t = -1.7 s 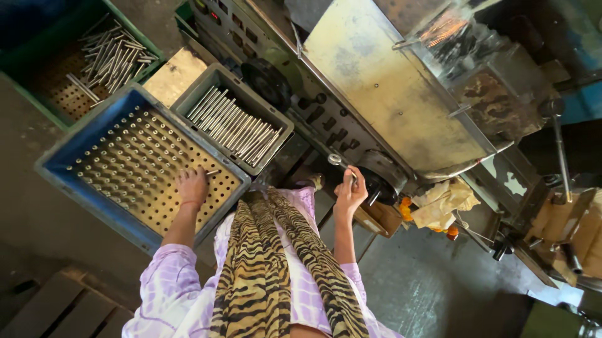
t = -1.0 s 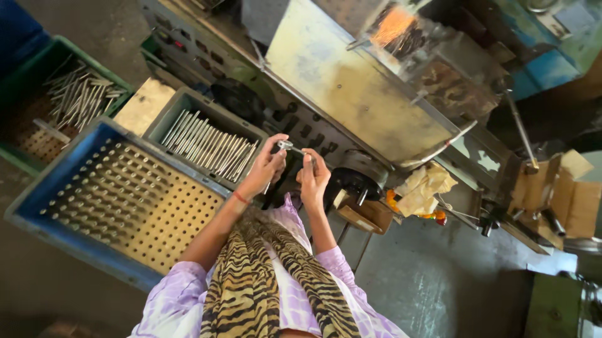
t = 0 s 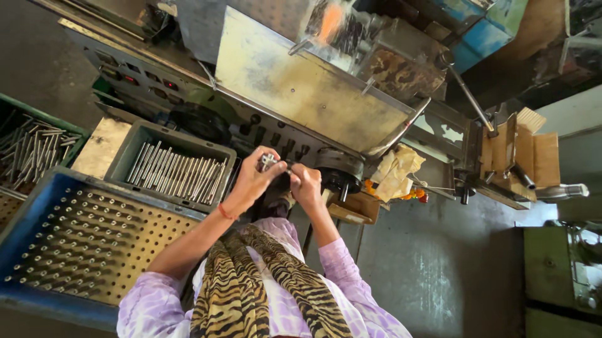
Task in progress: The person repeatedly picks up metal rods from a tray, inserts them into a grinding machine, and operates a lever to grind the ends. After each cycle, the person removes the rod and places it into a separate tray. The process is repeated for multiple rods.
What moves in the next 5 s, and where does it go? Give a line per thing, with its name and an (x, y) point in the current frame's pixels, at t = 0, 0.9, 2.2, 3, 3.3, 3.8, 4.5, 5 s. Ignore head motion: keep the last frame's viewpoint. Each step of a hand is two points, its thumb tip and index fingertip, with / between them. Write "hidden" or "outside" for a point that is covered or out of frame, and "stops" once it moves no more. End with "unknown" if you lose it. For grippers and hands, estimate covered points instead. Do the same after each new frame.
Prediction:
steel ring clamp with T-screw: (268, 161) (288, 165) (344, 24) hidden hidden (337, 4) (320, 8) (319, 6)
steel ring clamp with T-screw: hidden hidden hidden (314, 11) (324, 6) (332, 4) (317, 10) (314, 8)
steel rod: (264, 166) (277, 193) (351, 47) (337, 35) (341, 36) (355, 15) (340, 17) (342, 12)
steel rod: hidden hidden hidden (333, 16) (335, 26) (346, 22) (332, 25) (332, 19)
long metal lever: (470, 98) (470, 98) (474, 100) (463, 115) (467, 112) (469, 110) stops
left hand: (285, 166)/(278, 162) (300, 170)/(296, 168) (361, 18)/(352, 16) (336, 7)/(329, 1) (343, 4)/(335, 5) (357, 1)/outside (343, 4)/(321, 1) outside
right hand: (291, 171)/(294, 169) (310, 198)/(310, 200) (486, 95)/(486, 102) (488, 126)/(482, 142) (493, 122)/(487, 137) (496, 123)/(488, 137) (497, 122)/(488, 137) (486, 131)/(482, 143)

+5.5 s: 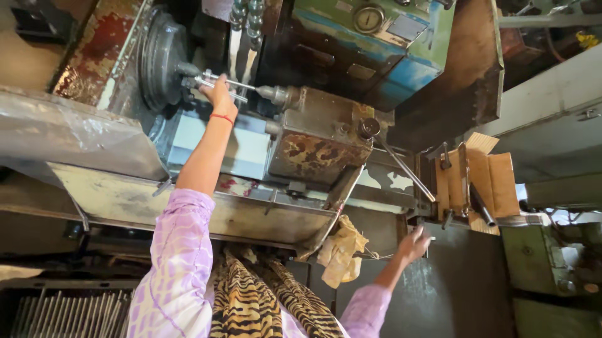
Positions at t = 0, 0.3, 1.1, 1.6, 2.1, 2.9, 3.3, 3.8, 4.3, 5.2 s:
steel ring clamp with T-screw: (200, 82) (203, 55) (113, 236) (109, 275) (102, 298) (104, 331) (72, 336) (104, 327) outside (117, 308)
steel rod: (226, 92) (220, 88) (124, 261) (126, 271) (134, 292) (142, 319) (110, 337) (102, 331) outside (124, 331)
small flat metal gauge: (272, 199) (272, 199) (256, 200) outside outside outside (260, 306) outside stops
left hand: (222, 61)/(202, 63) (220, 59)/(215, 65) (98, 231)/(118, 243) (92, 258)/(94, 247) (87, 276)/(86, 276) (86, 309)/(86, 304) (58, 323)/(68, 326) (124, 309)/(121, 331) outside (135, 324)/(128, 326)
right hand: (424, 220)/(427, 223) (346, 267)/(345, 265) (270, 172)/(287, 176) (140, 268)/(149, 264) (141, 296)/(147, 294) (170, 312)/(172, 309) (291, 185)/(293, 189) (172, 319)/(162, 315) (127, 333)/outside (154, 310)/(156, 299)

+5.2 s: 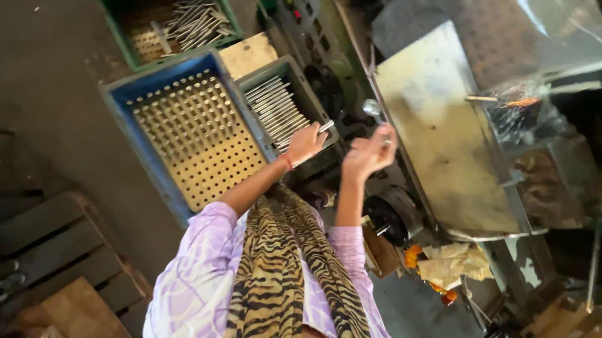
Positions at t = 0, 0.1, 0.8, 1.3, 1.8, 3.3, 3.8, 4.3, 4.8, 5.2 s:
steel ring clamp with T-screw: (373, 108) (386, 115) (379, 196) (370, 192) (364, 197) (357, 193) (344, 172) (352, 189) (392, 167) (426, 173)
steel rod: hidden hidden hidden hidden hidden (214, 173) (334, 174) (354, 191) (388, 171) (426, 175)
small bunch of steel rods: hidden hidden (222, 136) (230, 153) (236, 180) stops
left hand: (331, 132)/(322, 130) (320, 136)/(316, 127) (239, 135)/(230, 136) (238, 154)/(227, 161) (215, 149)/(202, 154) (215, 164)/(213, 173) (345, 181)/(351, 166) (353, 197)/(360, 185) (400, 182)/(399, 175) (437, 189)/(437, 179)
right hand: (383, 130)/(383, 127) (398, 137)/(396, 133) (387, 212)/(388, 208) (377, 207)/(379, 203) (370, 211)/(373, 207) (363, 204)/(365, 199) (361, 191)/(358, 183) (373, 195)/(359, 202) (399, 192)/(402, 191) (429, 198)/(430, 196)

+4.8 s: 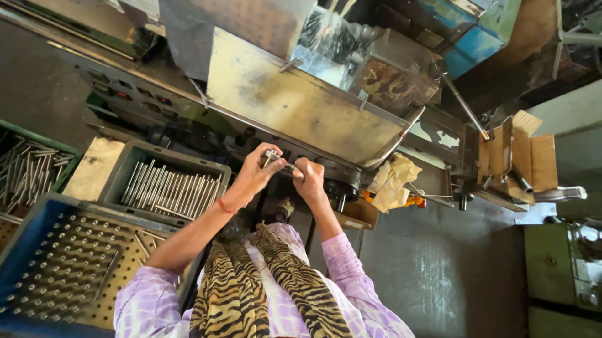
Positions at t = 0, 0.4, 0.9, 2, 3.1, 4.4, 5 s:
steel ring clamp with T-screw: hidden hidden outside (318, 17) (308, 5) (227, 143) (217, 166)
steel ring clamp with T-screw: (270, 155) (299, 137) (374, 63) hidden hidden hidden hidden
steel rod: hidden hidden outside (331, 33) (326, 18) (240, 147) (221, 165)
steel rod: (266, 161) (296, 140) (348, 86) (334, 48) (332, 21) hidden hidden
small flat metal gauge: (363, 100) (363, 100) (363, 100) (363, 100) (363, 100) (352, 93) (241, 157)
left hand: (284, 162)/(279, 156) (314, 143)/(308, 135) (374, 60)/(374, 62) (334, 14)/(326, 14) outside (223, 129)/(223, 120) (217, 147)/(218, 143)
right hand: (292, 168)/(297, 165) (319, 153)/(322, 149) (400, 86)/(406, 90) (484, 125)/(476, 137) (464, 164)/(458, 175) (347, 83)/(352, 95) (234, 154)/(240, 162)

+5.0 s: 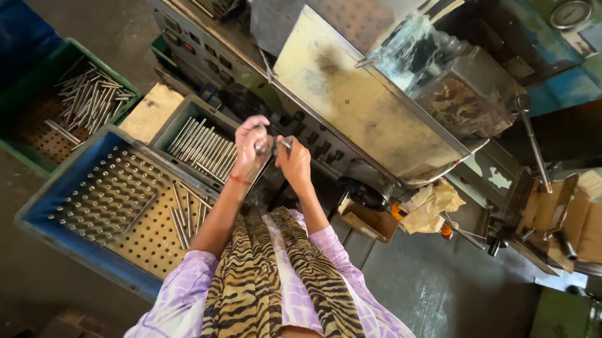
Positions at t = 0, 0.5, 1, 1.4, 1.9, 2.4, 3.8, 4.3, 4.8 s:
steel ring clamp with T-screw: (259, 147) (251, 141) (245, 142) (217, 124) (263, 132) (255, 145) (329, 163) (325, 165) (320, 170)
steel rod: (263, 148) (268, 144) (273, 145) (234, 147) (262, 134) (254, 146) (225, 171) (238, 164) hidden
small flat metal gauge: (285, 146) (285, 158) (303, 160) (439, 114) (430, 116) stops
left hand: (263, 128)/(265, 124) (251, 118)/(254, 113) (238, 114)/(240, 114) (232, 119)/(232, 128) (281, 128)/(274, 139) (271, 137)/(259, 150) (228, 181)/(222, 174) (238, 164)/(238, 165) (205, 191)/(206, 177)
right hand: (278, 139)/(281, 149) (292, 150)/(285, 159) (313, 151)/(306, 154) (441, 102)/(444, 109) (320, 134)/(318, 136) (287, 143)/(282, 153) (345, 176)/(343, 172) (341, 177)/(339, 173) (333, 181)/(332, 177)

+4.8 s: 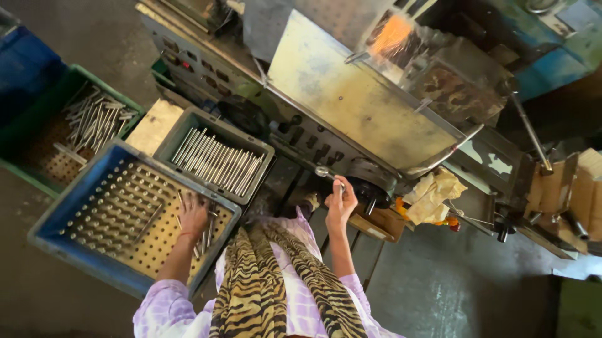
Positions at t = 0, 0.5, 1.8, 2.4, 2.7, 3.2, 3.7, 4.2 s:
steel ring clamp with T-screw: (323, 172) (291, 161) (318, 159) (335, 167) (345, 165) (366, 155) (390, 128) (423, 24)
steel rod: (205, 212) (272, 169) (301, 186) (327, 175) (339, 173) (358, 162) (388, 131) (420, 60)
left hand: (211, 203)/(211, 189) (281, 170)/(279, 151) (330, 168)/(327, 165) (350, 178)/(345, 168) (363, 178)/(359, 167) (380, 171)/(378, 158) (413, 137)/(407, 129) (445, 22)/(432, 18)
right hand: (337, 182)/(335, 178) (309, 171)/(306, 166) (347, 177)/(347, 176) (356, 186)/(356, 181) (365, 189)/(363, 185) (388, 205)/(386, 205) (415, 170)/(407, 172) (577, 125)/(567, 126)

